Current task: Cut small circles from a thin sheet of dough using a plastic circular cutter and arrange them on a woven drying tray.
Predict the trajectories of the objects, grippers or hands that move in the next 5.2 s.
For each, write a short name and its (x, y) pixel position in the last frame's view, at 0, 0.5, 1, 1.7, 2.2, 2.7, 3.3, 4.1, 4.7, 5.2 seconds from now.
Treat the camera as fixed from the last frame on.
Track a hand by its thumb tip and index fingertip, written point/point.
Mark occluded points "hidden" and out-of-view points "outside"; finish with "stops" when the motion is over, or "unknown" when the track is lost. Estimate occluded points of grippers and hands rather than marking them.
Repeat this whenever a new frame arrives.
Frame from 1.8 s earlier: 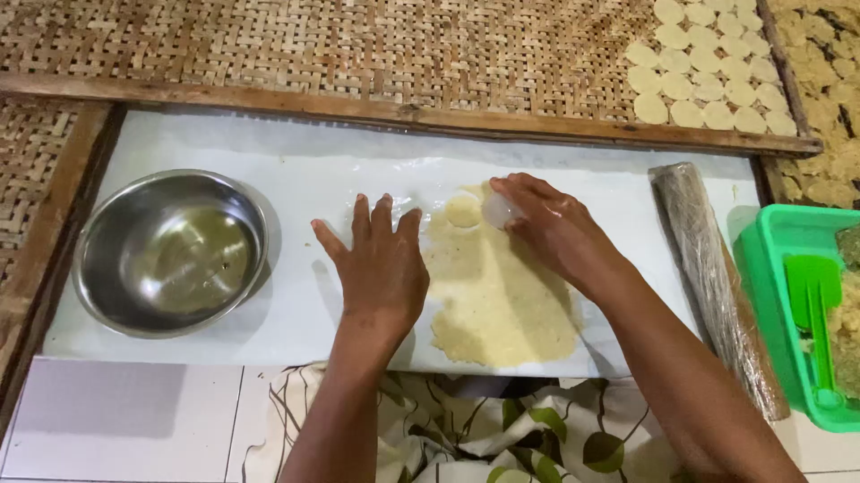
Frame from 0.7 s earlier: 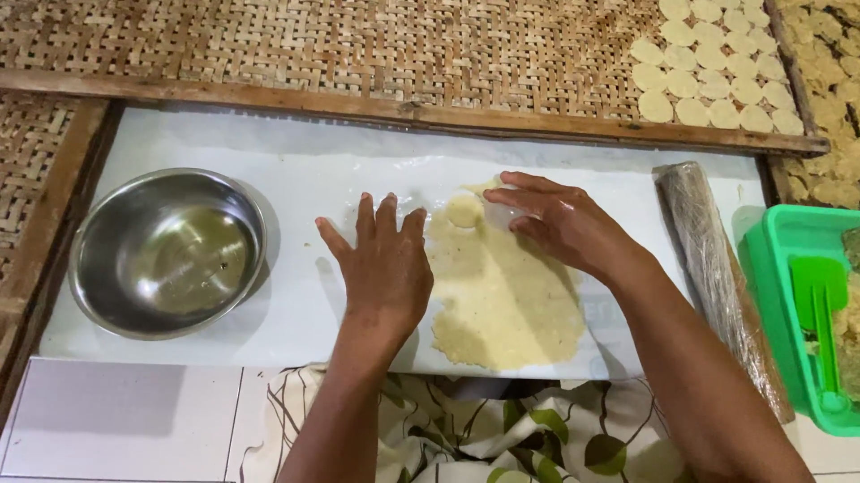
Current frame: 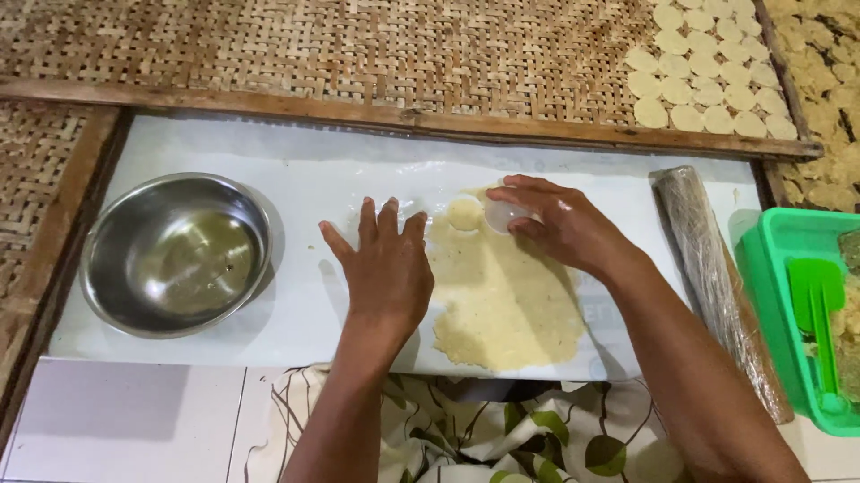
small translucent plastic round cutter: (505, 213) (583, 201) (522, 233) (454, 252) (452, 251) (452, 252) (449, 250) (451, 253) (493, 212) (467, 249)
right hand: (510, 231)/(490, 192) (584, 218)/(578, 171) (530, 258)/(515, 202) (466, 273)/(442, 224) (464, 273)/(438, 226) (463, 272)/(441, 223) (473, 273)/(440, 221) (467, 275)/(434, 234) (505, 229)/(485, 180) (477, 264)/(456, 223)

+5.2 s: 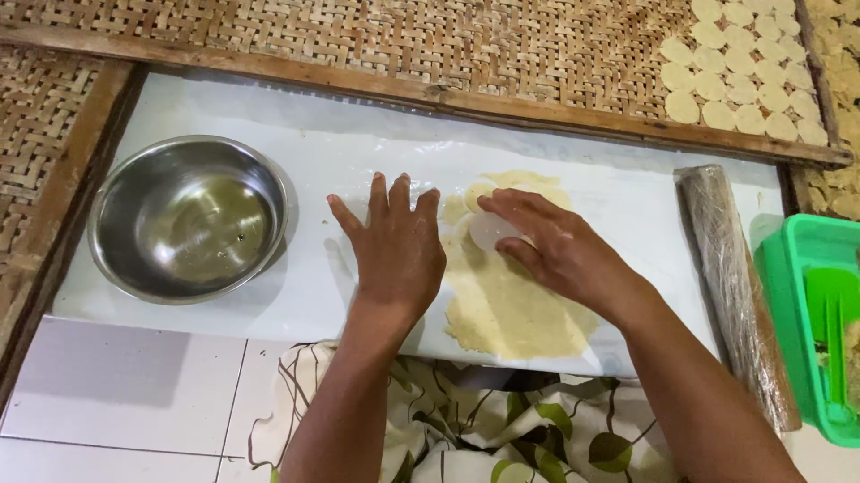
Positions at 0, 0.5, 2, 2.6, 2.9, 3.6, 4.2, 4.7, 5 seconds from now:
small translucent plastic round cutter: (492, 231) (550, 232) (522, 239) (519, 236) (521, 238) (518, 238) (520, 235) (629, 204) (599, 223)
right hand: (500, 248)/(483, 202) (555, 254)/(545, 202) (533, 256)/(515, 211) (539, 260)/(514, 212) (534, 255)/(515, 211) (521, 258)/(511, 210) (523, 252)/(516, 206) (627, 222)/(633, 171) (602, 240)/(596, 194)

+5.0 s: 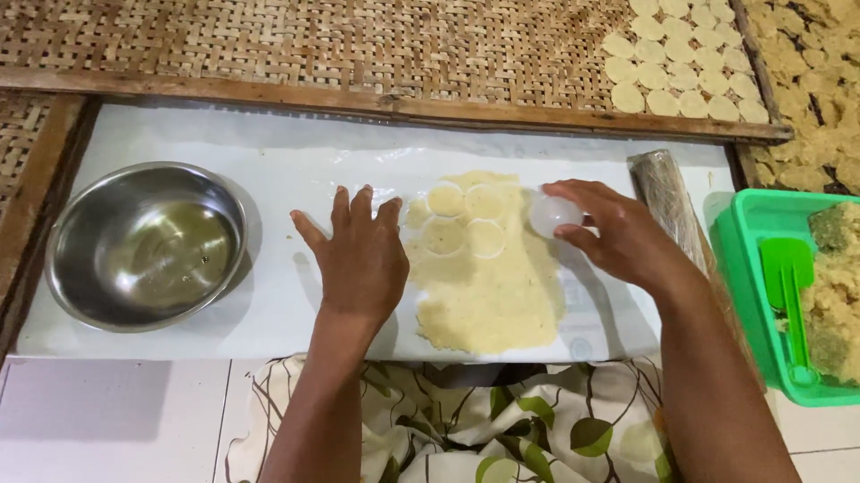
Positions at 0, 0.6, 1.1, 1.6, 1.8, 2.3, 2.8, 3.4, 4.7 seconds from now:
small translucent plastic round cutter: (554, 215) (518, 223) (517, 220) (519, 221) (522, 223) (520, 223) (580, 186) (472, 263) (437, 275)
right hand: (558, 232)/(548, 187) (527, 241)/(509, 198) (528, 236)/(508, 200) (530, 240)/(506, 202) (534, 242)/(509, 204) (529, 239)/(509, 199) (589, 206)/(586, 158) (482, 289)/(457, 242) (457, 301)/(425, 255)

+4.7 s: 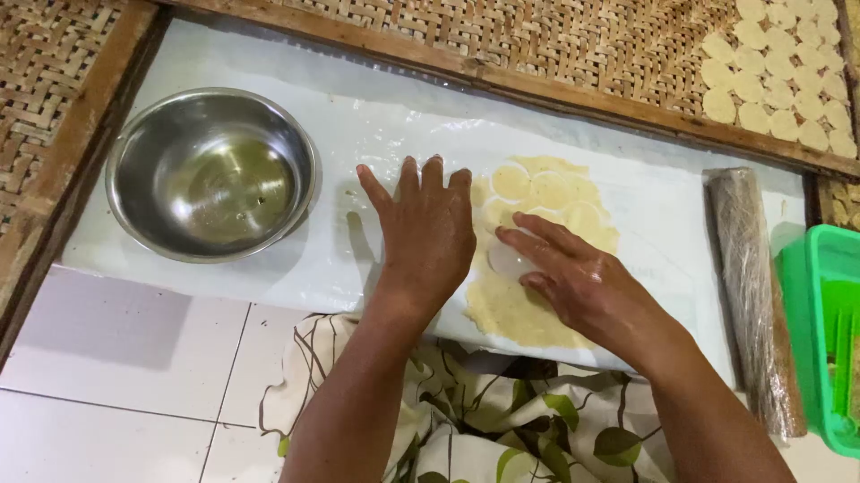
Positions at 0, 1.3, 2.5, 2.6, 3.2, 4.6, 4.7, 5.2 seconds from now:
small translucent plastic round cutter: (509, 256) (496, 261) (546, 262) (533, 264) (499, 261) (560, 265) (557, 265) (546, 264)
right hand: (524, 286)/(500, 233) (509, 288)/(488, 236) (552, 290)/(540, 233) (541, 293)/(525, 237) (510, 286)/(488, 233) (565, 292)/(555, 236) (563, 292)/(552, 237) (554, 290)/(540, 236)

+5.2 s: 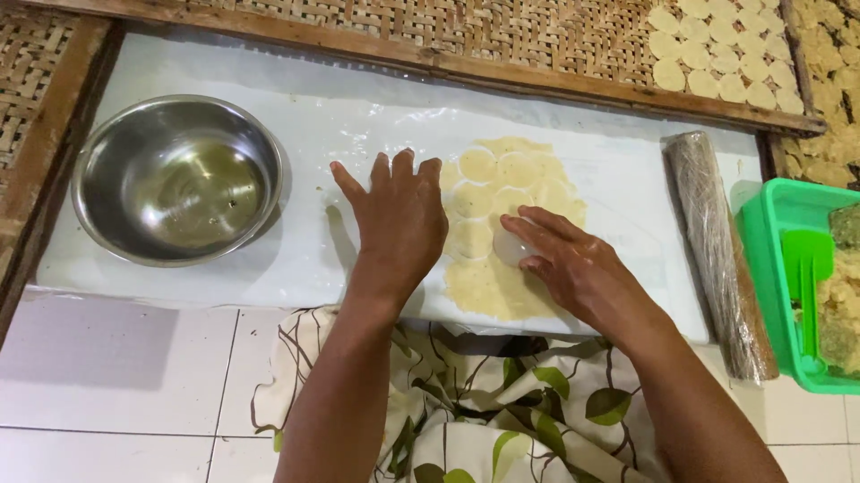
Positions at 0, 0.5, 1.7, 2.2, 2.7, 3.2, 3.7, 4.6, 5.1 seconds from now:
small translucent plastic round cutter: (512, 244) (511, 251) (513, 248) (602, 231) (478, 284) (469, 285) (468, 281) (472, 292) (475, 291)
left hand: (417, 197)/(428, 164) (421, 200)/(429, 169) (419, 202)/(429, 171) (418, 198)/(429, 166) (416, 200)/(424, 173) (416, 197)/(423, 173) (415, 196)/(426, 164) (434, 323)/(440, 276) (440, 312)/(438, 277)
right hand: (522, 268)/(503, 218) (523, 273)/(499, 224) (522, 272)/(499, 225) (604, 251)/(604, 201) (488, 312)/(464, 255) (486, 311)/(458, 262) (479, 309)/(456, 255) (485, 308)/(465, 265) (479, 316)/(467, 262)

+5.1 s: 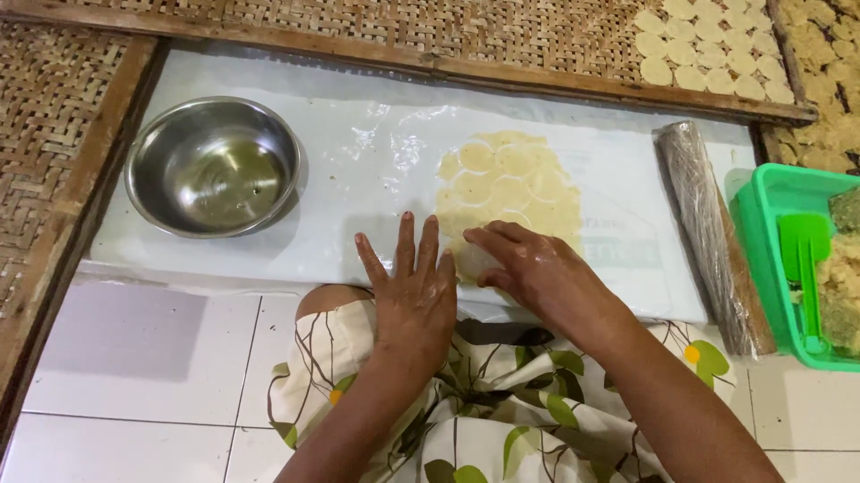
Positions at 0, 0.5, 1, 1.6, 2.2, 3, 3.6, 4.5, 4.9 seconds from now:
small translucent plastic round cutter: (477, 260) (477, 260) (478, 259) (478, 260) (487, 251) (486, 251) (476, 254) (546, 257) (533, 258)
left hand: (446, 285)/(443, 252) (438, 277)/(441, 261) (439, 272)/(439, 264) (447, 270)/(441, 263) (455, 270)/(448, 256) (450, 263)/(445, 258) stops
right hand: (482, 283)/(469, 234) (479, 283)/(473, 234) (478, 281)/(476, 229) (477, 285)/(472, 227) (489, 271)/(467, 220) (488, 276)/(468, 224) (483, 276)/(464, 226) (548, 282)/(536, 226) (538, 283)/(523, 229)

